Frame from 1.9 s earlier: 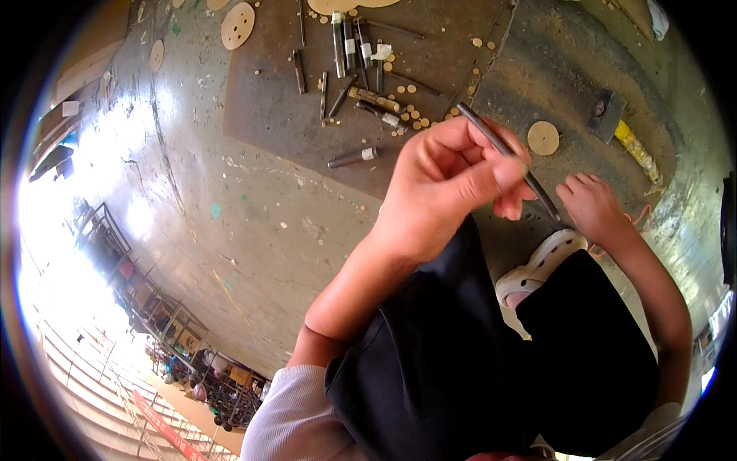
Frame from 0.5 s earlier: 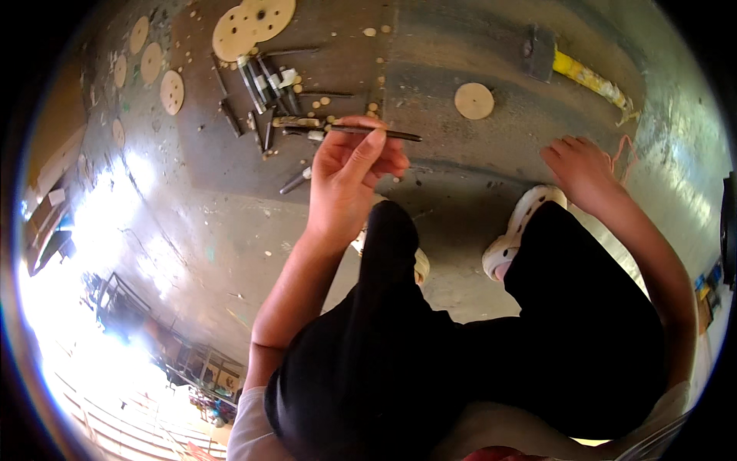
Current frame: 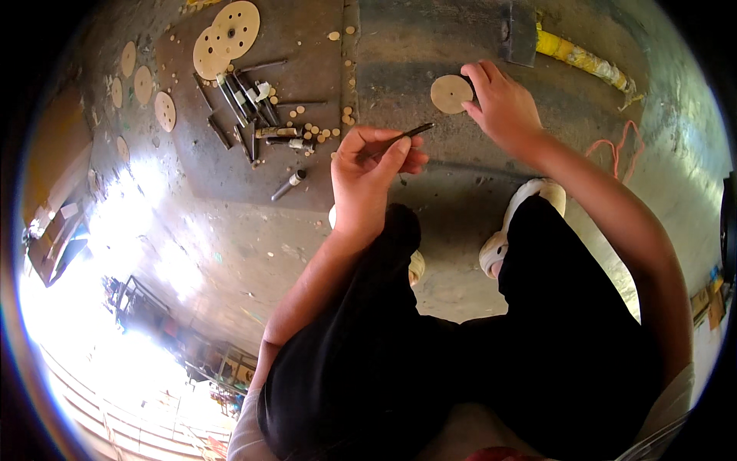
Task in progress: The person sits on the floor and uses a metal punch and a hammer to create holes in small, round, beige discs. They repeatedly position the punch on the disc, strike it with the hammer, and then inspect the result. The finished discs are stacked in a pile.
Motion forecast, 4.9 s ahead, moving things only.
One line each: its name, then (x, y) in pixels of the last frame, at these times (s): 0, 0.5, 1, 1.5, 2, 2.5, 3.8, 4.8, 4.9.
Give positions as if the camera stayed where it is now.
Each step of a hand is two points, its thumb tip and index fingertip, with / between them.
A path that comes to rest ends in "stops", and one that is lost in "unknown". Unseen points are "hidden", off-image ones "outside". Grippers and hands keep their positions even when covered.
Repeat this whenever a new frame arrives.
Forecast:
small round beige disc: (451, 93) (436, 102) (409, 150) (331, 217) (346, 309) (390, 321) (417, 219) (445, 92) (444, 92)
dark hollow metal punch: (403, 136) (401, 137) (399, 203) (414, 212) hidden hidden (441, 184) (388, 118) (387, 116)
left hand: (401, 140)/(398, 134) (408, 138)/(392, 130) (412, 186)/(365, 181) (437, 205)/(377, 214) (463, 243)/(414, 220) (465, 266)/(411, 228) (450, 198)/(420, 187) (398, 116)/(394, 109) (400, 113)/(396, 106)
right hand: (470, 99)/(470, 75) (465, 107)/(467, 89) (530, 150)/(491, 104) (541, 217)/(507, 146) (502, 270)/(490, 258) (486, 294)/(473, 289) (517, 187)/(521, 139) (466, 88)/(466, 87) (469, 89)/(467, 86)

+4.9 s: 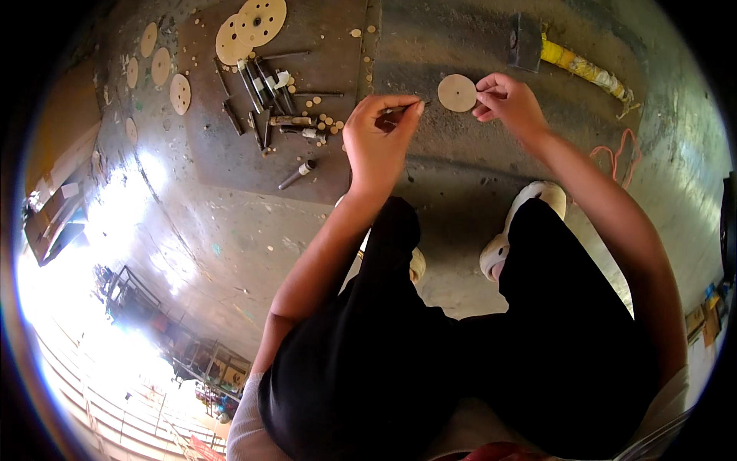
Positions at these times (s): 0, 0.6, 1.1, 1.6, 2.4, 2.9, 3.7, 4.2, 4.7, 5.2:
hammer with yellow handle: (558, 56) (558, 56) (558, 56) (558, 56) (558, 56) (558, 56) (545, 136) (556, 171) (568, 125) (567, 63)
dark hollow metal punch: (403, 108) (448, 101) (446, 101) (448, 101) (449, 101) (454, 105) (468, 99) (468, 100) (470, 99) (424, 95)
left hand: (416, 106)/(412, 100) (443, 110)/(447, 98) (439, 112)/(445, 98) (443, 110)/(448, 98) (445, 108)/(448, 96) (457, 104)/(458, 95) (460, 103)/(468, 92) (464, 103)/(468, 93) (463, 103)/(468, 96) (428, 95)/(437, 93)
right hand: (479, 93)/(478, 90) (515, 130)/(509, 127) (513, 129)/(507, 125) (514, 128)/(507, 127) (512, 128)/(506, 125) (589, 83)/(586, 58) (543, 162)/(553, 138) (527, 188)/(537, 152) (555, 152)/(564, 125) (561, 75)/(580, 56)

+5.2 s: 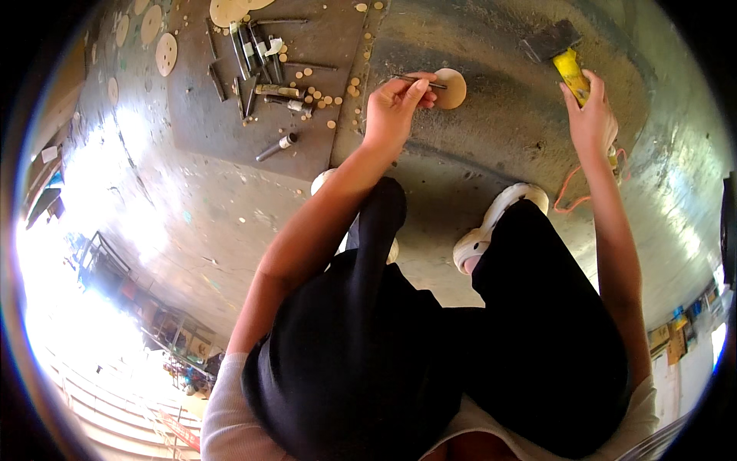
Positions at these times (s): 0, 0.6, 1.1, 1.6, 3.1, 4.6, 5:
small round beige disc: (449, 89) (491, 75) (492, 70) (489, 78) (532, 207) (534, 168) (565, 150)
hammer with yellow handle: (572, 74) (572, 90) stops
dark hollow metal punch: (419, 81) (420, 77) (389, 84) (410, 99) (452, 185) (440, 169) (437, 151)
left hand: (424, 81)/(433, 81) (425, 76)/(442, 78) (395, 82)/(411, 76) (410, 83)/(434, 84) (493, 194)/(506, 195) (484, 155)/(492, 163) (430, 102)/(474, 116)
right hand: (564, 84)/(587, 70) (522, 103)/(512, 94) (503, 82)/(516, 52) (486, 90)/(496, 72) (547, 208)/(577, 226) (562, 178)/(550, 160) (589, 153)/(563, 137)

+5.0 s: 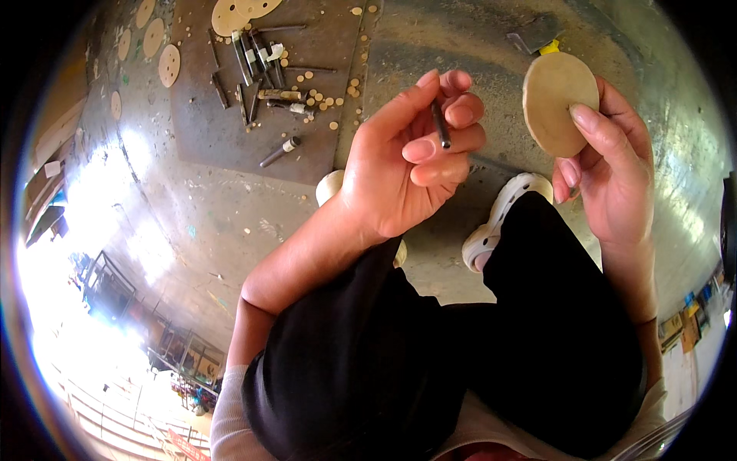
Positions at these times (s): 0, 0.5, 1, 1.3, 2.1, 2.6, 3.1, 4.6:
small round beige disc: (561, 105) (548, 104) (534, 103) (524, 106) (504, 99) (460, 85) stops
dark hollow metal punch: (440, 122) (435, 114) (426, 112) (419, 110) (418, 110) (377, 120) (341, 116) (241, 100)
left hand: (429, 78)/(471, 84) (421, 71)/(450, 70) (414, 76)/(447, 68) (408, 77)/(436, 69) (398, 81)/(419, 74) (373, 116)/(380, 111) (346, 108)/(346, 106) (246, 101)/(246, 99)
right hand: (583, 104)/(557, 98) (573, 102)/(549, 98) (559, 103)/(539, 101) (551, 102)/(532, 101) (525, 103)/(514, 101) (503, 109)/(500, 103) (499, 125)/(497, 122) (500, 122)/(500, 115)

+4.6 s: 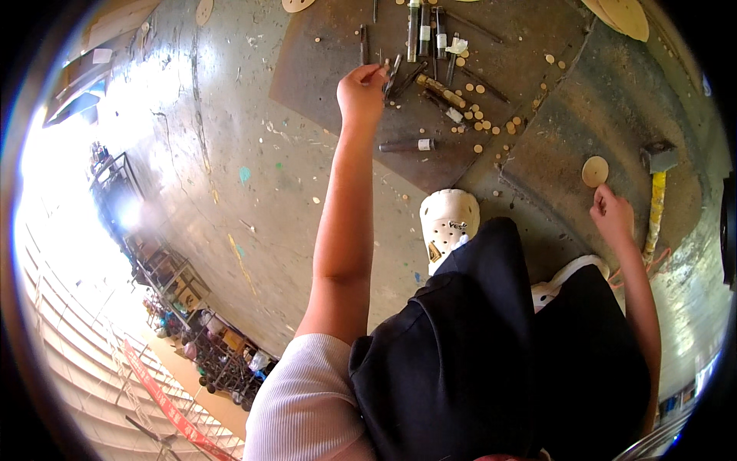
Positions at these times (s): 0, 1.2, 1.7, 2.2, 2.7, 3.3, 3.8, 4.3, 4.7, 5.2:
dark hollow metal punch: (378, 67) hidden (435, 93) (454, 101) (488, 138) (451, 109) (475, 78) (499, 95) (492, 79) (474, 88)
dark tapered metal punch: (474, 27) (474, 27) (474, 27) (485, 77) (504, 130) (503, 63) (494, 51) stops
long thin metal punch: (375, 10) (375, 10) (375, 10) (375, 10) (375, 10) (375, 10) (375, 10) outside (436, 49) (464, 88)
left hand: (385, 71)/(382, 68) (439, 62)/(426, 66) (446, 97)/(446, 97) (460, 108)/(457, 103) (479, 131)/(486, 109) (463, 121)/(458, 116) (456, 58)/(456, 63) outside (428, 44)/(426, 35) (455, 76)/(451, 63)
right hand: (597, 206)/(600, 201) (603, 146)/(601, 136) (490, 31)/(501, 17) (503, 95)/(503, 82) (510, 129)/(507, 111) (518, 81)/(517, 69) (476, 86)/(476, 76) (497, 100)/(498, 100) (493, 86)/(492, 73) (482, 82)/(471, 62)

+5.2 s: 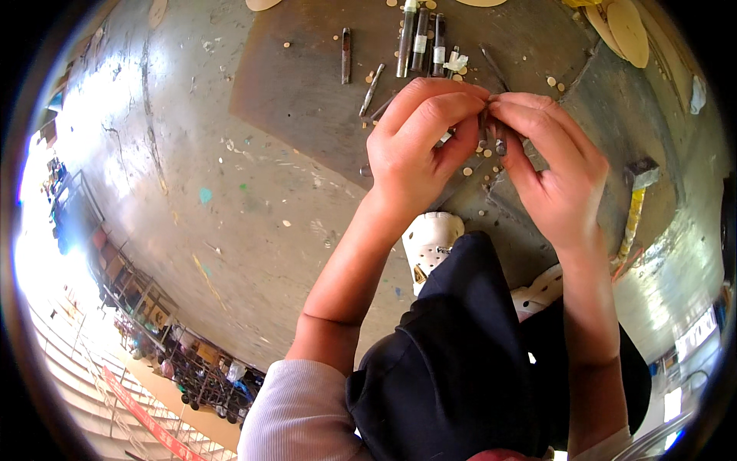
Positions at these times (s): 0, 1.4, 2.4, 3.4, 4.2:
dark hollow metal punch: (500, 136) (469, 147) (513, 139) (493, 169) (490, 177)
long thin metal punch: (483, 129) (386, 43) stops
slim dark metal punch: (428, 78) (428, 78) (418, 73) (476, 169) (478, 183)
left hand: (471, 113)/(476, 102) (459, 159)/(451, 150) (433, 92)/(420, 99) (471, 158)/(486, 114) (479, 157)/(491, 115)
right hand: (506, 127)/(504, 107) (480, 159)/(485, 152) (507, 135)/(505, 129) (496, 168)/(489, 139) (488, 182)/(473, 148)

